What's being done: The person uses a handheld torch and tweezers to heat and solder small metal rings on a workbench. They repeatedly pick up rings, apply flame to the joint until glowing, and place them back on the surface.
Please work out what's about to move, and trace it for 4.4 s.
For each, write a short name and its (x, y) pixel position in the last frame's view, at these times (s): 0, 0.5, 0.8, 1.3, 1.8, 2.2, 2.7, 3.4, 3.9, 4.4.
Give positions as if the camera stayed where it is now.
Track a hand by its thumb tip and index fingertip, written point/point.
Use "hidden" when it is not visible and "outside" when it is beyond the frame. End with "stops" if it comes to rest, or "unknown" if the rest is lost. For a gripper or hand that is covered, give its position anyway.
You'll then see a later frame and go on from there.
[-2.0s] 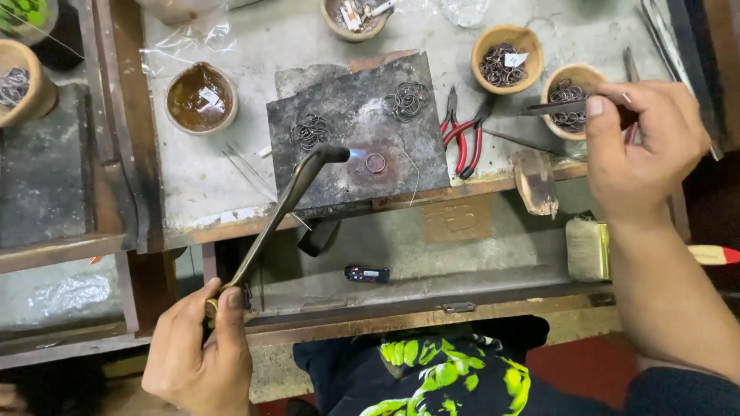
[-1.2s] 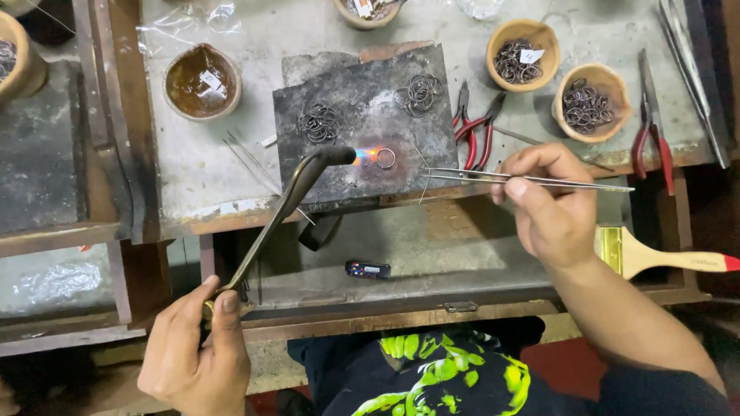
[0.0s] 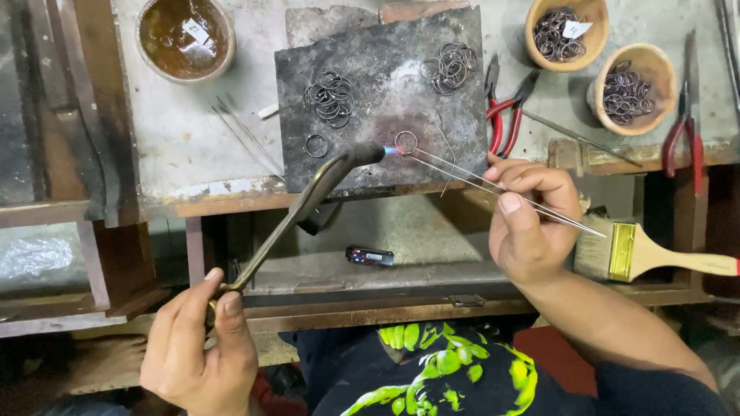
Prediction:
brass gas torch with black nozzle: (295, 215) (305, 218) (301, 217) (305, 215) (311, 217) (301, 216) (312, 219) (310, 217) (313, 216) (318, 217)
left hand: (229, 293)/(215, 274) (237, 292)/(224, 273) (231, 292)/(221, 272) (236, 292)/(223, 272) (242, 289)/(230, 271) (234, 292)/(221, 272) (241, 290)/(229, 272) (239, 291)/(228, 271) (243, 289)/(230, 270) (251, 283)/(236, 270)
right hand: (507, 197)/(516, 191) (508, 198)/(515, 192) (508, 197)/(515, 191) (509, 195)/(516, 191) (507, 197)/(514, 191) (509, 196)/(517, 190) (508, 196)/(515, 190) (510, 195)/(516, 191) (512, 197)/(521, 191) (523, 193)/(531, 187)

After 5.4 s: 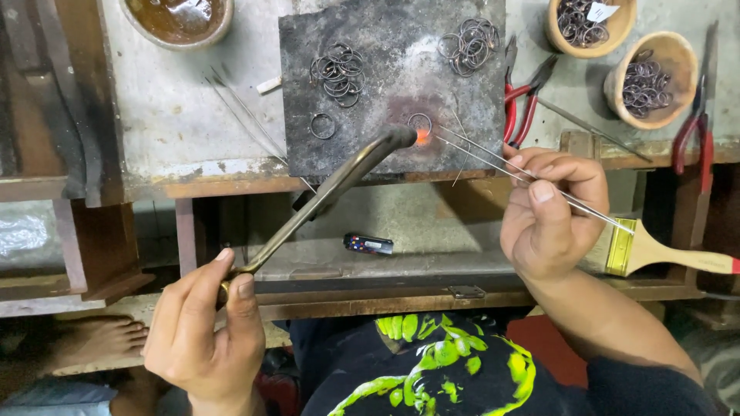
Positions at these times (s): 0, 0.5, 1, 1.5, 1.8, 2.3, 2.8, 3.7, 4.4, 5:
brass gas torch with black nozzle: (316, 202) (214, 196) (192, 199) (206, 198) (211, 197) (213, 193) (214, 191) (244, 189) (286, 187) (282, 192)
long steel tweezers: (534, 181) (537, 177) (532, 174) (534, 146) (533, 146) (575, 125) (577, 156) (485, 222) (532, 188) (526, 188)
small metal ring: (420, 125) (420, 125) (416, 126) (421, 118) (420, 117) (470, 89) (478, 133) (423, 124) (414, 130) (416, 136)
left hand: (241, 278)/(227, 256) (175, 294)/(159, 269) (157, 301)/(147, 277) (162, 296)/(154, 275) (167, 292)/(157, 272) (171, 289)/(161, 266) (173, 287)/(163, 266) (195, 283)/(182, 262) (224, 275)/(207, 255) (213, 279)/(199, 259)
right hand: (540, 187)/(547, 181) (543, 181)/(548, 170) (529, 172)/(535, 167) (542, 141)/(539, 141) (541, 139)/(538, 139) (590, 120)/(586, 124) (596, 147)/(588, 140) (471, 230)/(475, 222) (529, 191)/(524, 172) (521, 192)/(518, 177)

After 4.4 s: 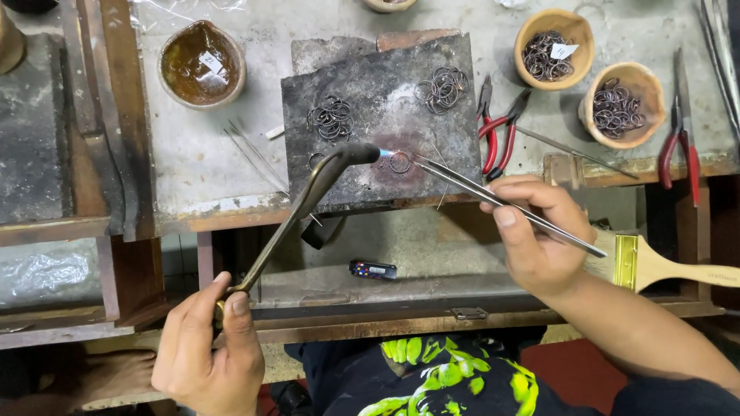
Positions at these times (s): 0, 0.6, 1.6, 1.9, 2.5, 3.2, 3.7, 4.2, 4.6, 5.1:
brass gas torch with black nozzle: (291, 216) (288, 221) (298, 222) (299, 221) (300, 222) (303, 221) (304, 220) (304, 220) (306, 219) (298, 219)
right hand: (504, 209)/(501, 193) (497, 211)/(496, 198) stops

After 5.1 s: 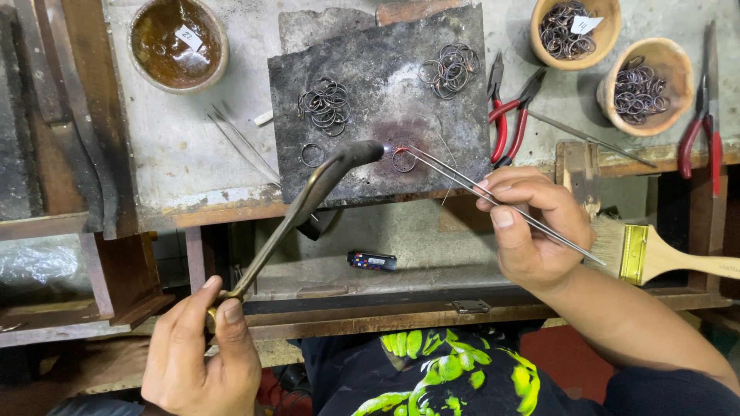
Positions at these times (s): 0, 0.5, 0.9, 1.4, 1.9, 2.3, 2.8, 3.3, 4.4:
brass gas torch with black nozzle: (290, 216) (262, 216) (260, 219) (267, 220) (260, 223) (268, 225) (318, 226) (274, 223) (305, 222)
long steel tweezers: (506, 206) (526, 189) (489, 229) (483, 241) (508, 243) (513, 236) (505, 240) (549, 226) (531, 183)
left hand: (228, 300)/(214, 281) (206, 303)/(194, 286) (205, 306)/(194, 287) (208, 307)/(195, 288) (204, 308)/(192, 291) (208, 311)/(196, 291) (260, 286)/(246, 275) (213, 309)/(202, 289) (233, 302)/(219, 287)
right hand: (503, 208)/(501, 195) (511, 187)/(507, 175) (478, 245)/(479, 226) (475, 257)/(473, 237) (496, 253)/(493, 232) (502, 241)/(499, 225) (497, 247)/(494, 237) (503, 223)/(517, 205) (527, 180)/(520, 176)

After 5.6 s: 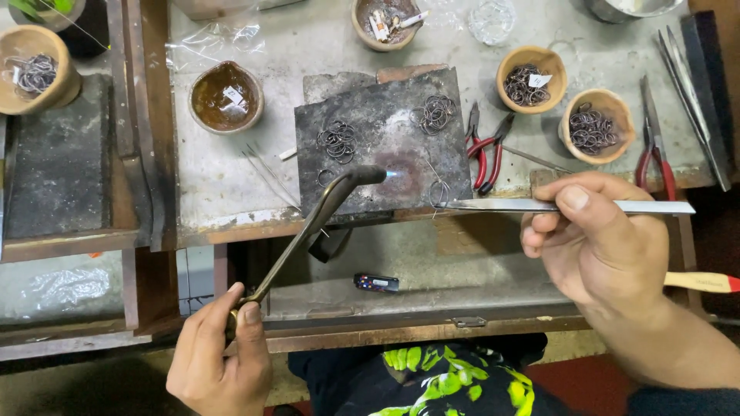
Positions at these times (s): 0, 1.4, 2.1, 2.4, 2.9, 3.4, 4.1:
brass gas torch with black nozzle: (308, 229) (316, 241) (328, 230) (330, 238) stops
long steel tweezers: (567, 206) (509, 178) (519, 217) (503, 221) (494, 223) stops
small metal ring: (439, 193) (404, 170) stops
left hand: (248, 303)/(236, 289) (256, 304)/(245, 292) (268, 294)/(257, 281) stops
right hand: (563, 195)/(545, 192) (481, 189)/(471, 179) (509, 216)/(517, 210) (493, 220)/(504, 215) (482, 222)/(494, 215) stops

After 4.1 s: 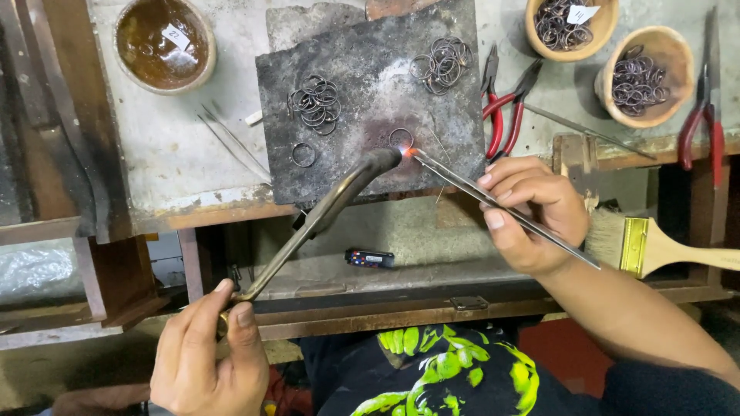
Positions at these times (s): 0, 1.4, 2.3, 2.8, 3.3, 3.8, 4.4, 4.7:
brass gas torch with black nozzle: (311, 224) (311, 222) (311, 223) (305, 223) (251, 225) (250, 229) (276, 229) (274, 228)
long steel tweezers: (506, 209) (505, 210) (504, 210) (506, 209) (532, 168) (469, 228) (525, 219) (528, 216)
small metal ring: (401, 140) (401, 140) (401, 140) (401, 140) (401, 140) (396, 148) (391, 157) (391, 157)
left hand: (240, 303)/(223, 284) (239, 302)/(223, 282) (241, 301)/(224, 283) (236, 303)/(220, 282) (194, 315)/(182, 295) (196, 317)/(182, 297) (208, 312)/(195, 295) (204, 312)/(193, 293)
right hand: (492, 208)/(507, 202) (491, 207)/(506, 201) (490, 207)/(504, 201) (493, 206)/(509, 201) (498, 164)/(505, 147) (457, 240)/(459, 224) (504, 214)/(509, 204) (500, 208)/(511, 191)

